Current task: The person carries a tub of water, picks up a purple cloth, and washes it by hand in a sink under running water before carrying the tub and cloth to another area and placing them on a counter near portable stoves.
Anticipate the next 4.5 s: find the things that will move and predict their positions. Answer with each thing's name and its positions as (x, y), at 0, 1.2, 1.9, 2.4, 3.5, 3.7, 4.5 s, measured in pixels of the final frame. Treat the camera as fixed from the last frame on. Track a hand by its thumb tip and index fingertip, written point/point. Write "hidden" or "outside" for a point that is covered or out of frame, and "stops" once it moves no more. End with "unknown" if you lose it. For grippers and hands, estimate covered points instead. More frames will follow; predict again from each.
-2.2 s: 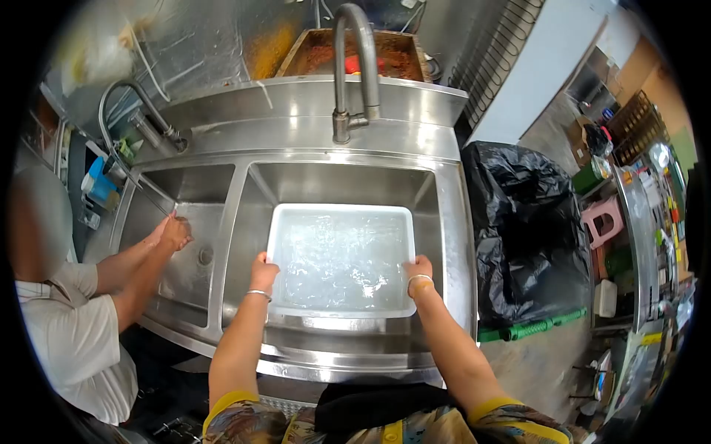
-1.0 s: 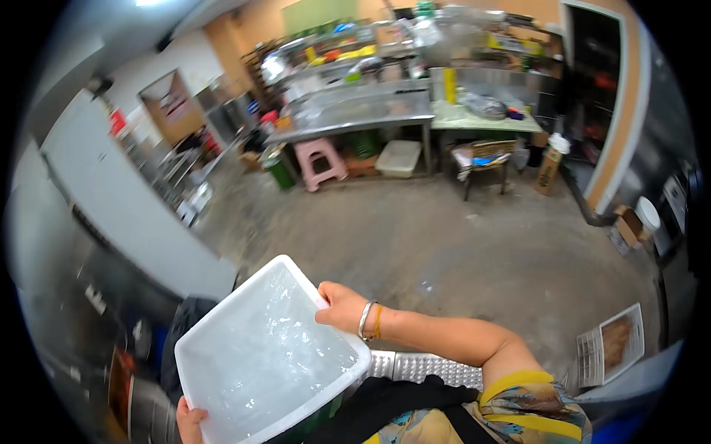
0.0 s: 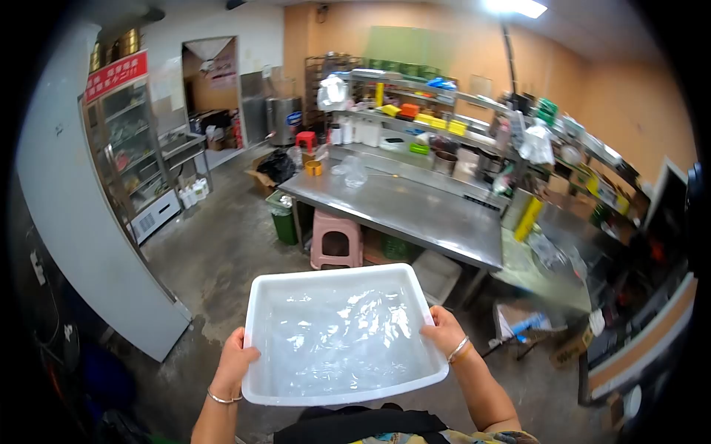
white plastic tub: (342, 333) (217, 150) (210, 127) (219, 117) (266, 101) (278, 101) (326, 95)
left hand: (258, 353)/(259, 339) (194, 159)/(194, 156) (192, 132)/(193, 131) (204, 119)/(206, 117) (259, 99)/(262, 98) (272, 100)/(274, 99) (326, 93)/(327, 92)
right hand: (421, 329)/(423, 322) (247, 143)/(248, 142) (229, 124)/(230, 123) (232, 115)/(234, 115) (271, 103)/(273, 103) (280, 103)/(282, 103) (325, 98)/(327, 98)

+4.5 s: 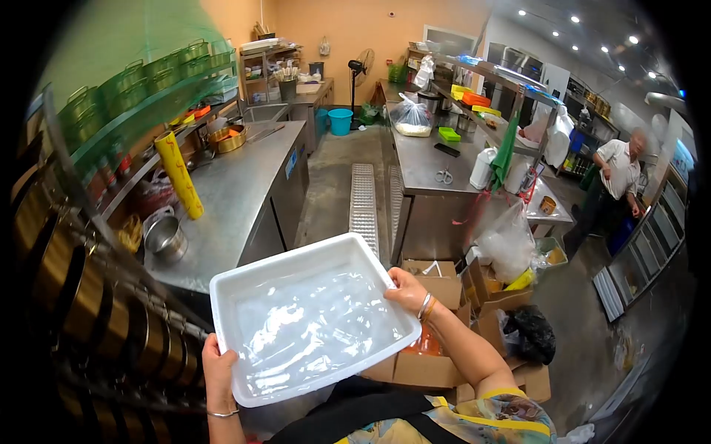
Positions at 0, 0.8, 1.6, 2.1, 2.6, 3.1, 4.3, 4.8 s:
white plastic tub: (312, 320) (266, 183) (255, 146) hidden hidden hidden hidden hidden
left hand: (234, 355)/(231, 342) (231, 191)/(229, 186) (237, 155)/(230, 158) (300, 95)/(300, 94) (339, 93)/(341, 92) (340, 99)/(341, 100) (353, 95)/(354, 97) (347, 92)/(348, 93)
right hand: (385, 294)/(383, 284) (297, 161)/(298, 158) (272, 147)/(272, 148) (322, 124)/(321, 126) (353, 118)/(353, 121) (356, 100)/(356, 102) (374, 79)/(374, 80) (377, 85)/(376, 87)

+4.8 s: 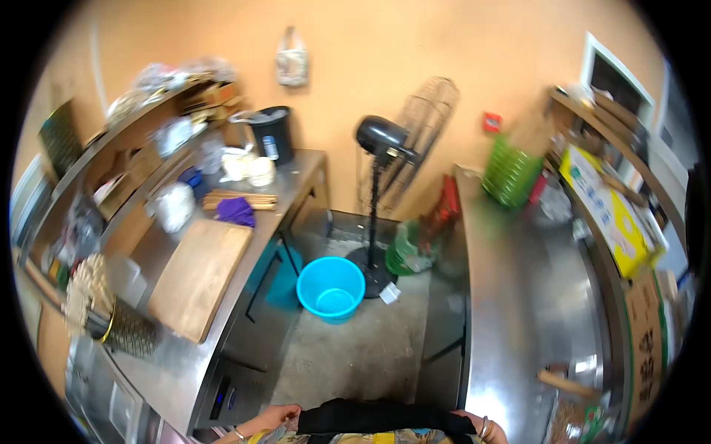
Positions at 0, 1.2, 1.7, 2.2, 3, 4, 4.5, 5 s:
purple cloth: (234, 211) (234, 211) (234, 211) (234, 211) (199, 208) hidden hidden hidden
left hand: (296, 422)/(303, 414) (208, 422)/(214, 416) (213, 429)/(213, 426) (214, 423)/(218, 422) (172, 407)/(176, 409) unknown
right hand: (446, 424)/(437, 415) (222, 376)/(218, 375) (270, 367)/(258, 372) (223, 319)/(214, 314) (187, 192)/(188, 188) unknown

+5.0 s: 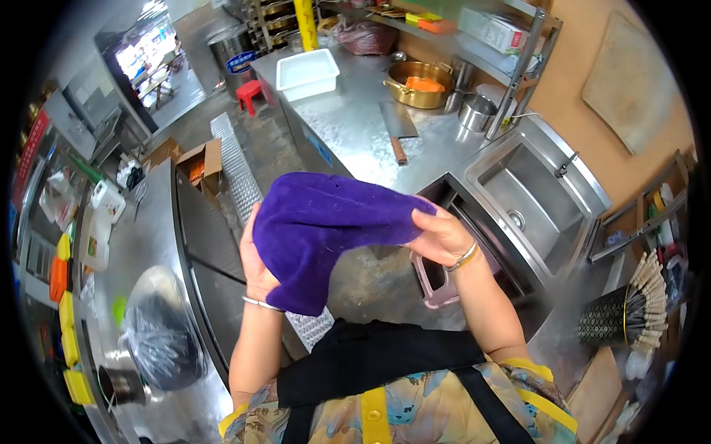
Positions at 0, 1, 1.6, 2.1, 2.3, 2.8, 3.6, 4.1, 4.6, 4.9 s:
purple cloth: (328, 231) (384, 244) (469, 404) (488, 329) (479, 284) (399, 260) (517, 188) (530, 173) (537, 191) (549, 191)
left hand: (260, 203)/(293, 193) (404, 240)/(411, 237) (331, 255)/(333, 257) (364, 265)/(371, 264) (359, 261)/(367, 262) (395, 224)/(414, 242) (517, 166)/(515, 171) (537, 156)/(540, 161) (550, 184)/(553, 184) (562, 170)/(565, 168)
right hand: (416, 207)/(391, 198) (391, 253)/(410, 215) (490, 382)/(484, 381) (514, 312)/(504, 309) (510, 274)/(498, 265) (431, 246)/(445, 229) (553, 171)/(550, 183) (561, 166)/(573, 171) (552, 186)/(553, 175) (554, 194)/(553, 195)

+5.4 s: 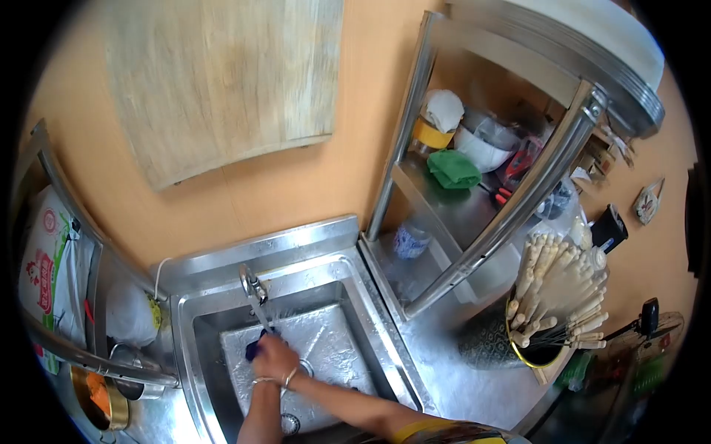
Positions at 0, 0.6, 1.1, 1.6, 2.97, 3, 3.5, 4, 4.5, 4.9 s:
purple cloth: (258, 346) (273, 348) (266, 370) (276, 348) (271, 349) (270, 349) (264, 348) (288, 336) (270, 330) (263, 351)
left hand: (262, 339)/(277, 331) (261, 335)/(276, 336) (259, 362)/(272, 357) (254, 333)/(253, 329) (230, 321)/(229, 323) (227, 318)/(226, 321) (197, 330)/(198, 329) (279, 349)/(275, 339) (219, 330)/(224, 330) (266, 335)/(270, 325)
right hand: (262, 351)/(263, 342) (280, 346)/(286, 344) (253, 384)/(250, 374) (273, 343)/(274, 338) (300, 326)/(302, 326) (299, 318)/(303, 321) (288, 298)/(297, 298) (267, 312)/(270, 313) (304, 278)/(307, 279) (263, 352)/(250, 326)

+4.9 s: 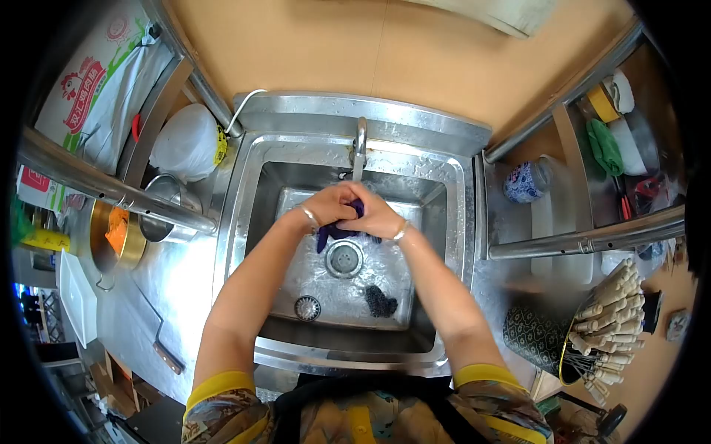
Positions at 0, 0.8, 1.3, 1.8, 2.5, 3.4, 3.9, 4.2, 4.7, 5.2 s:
purple cloth: (340, 225) (347, 218) (328, 215) (335, 230) (351, 253) (340, 238) (329, 230) (323, 232) (321, 231) (311, 242)
left hand: (353, 208)/(361, 199) (320, 195)/(321, 192) (314, 222)/(328, 218) (335, 227)/(347, 227) (358, 234)/(357, 229) (331, 225)/(344, 219) (320, 221)/(334, 226) (320, 216)/(337, 214) (303, 230)/(329, 229) (316, 229)/(329, 229)
right hand: (341, 226)/(338, 191) (335, 182)/(345, 160) (324, 222)/(329, 218) (348, 215)/(355, 217) (363, 237)/(357, 240) (350, 209)/(354, 213) (355, 215)/(347, 217) (322, 233)/(331, 240) (332, 233)/(336, 218) (301, 258)/(314, 260)

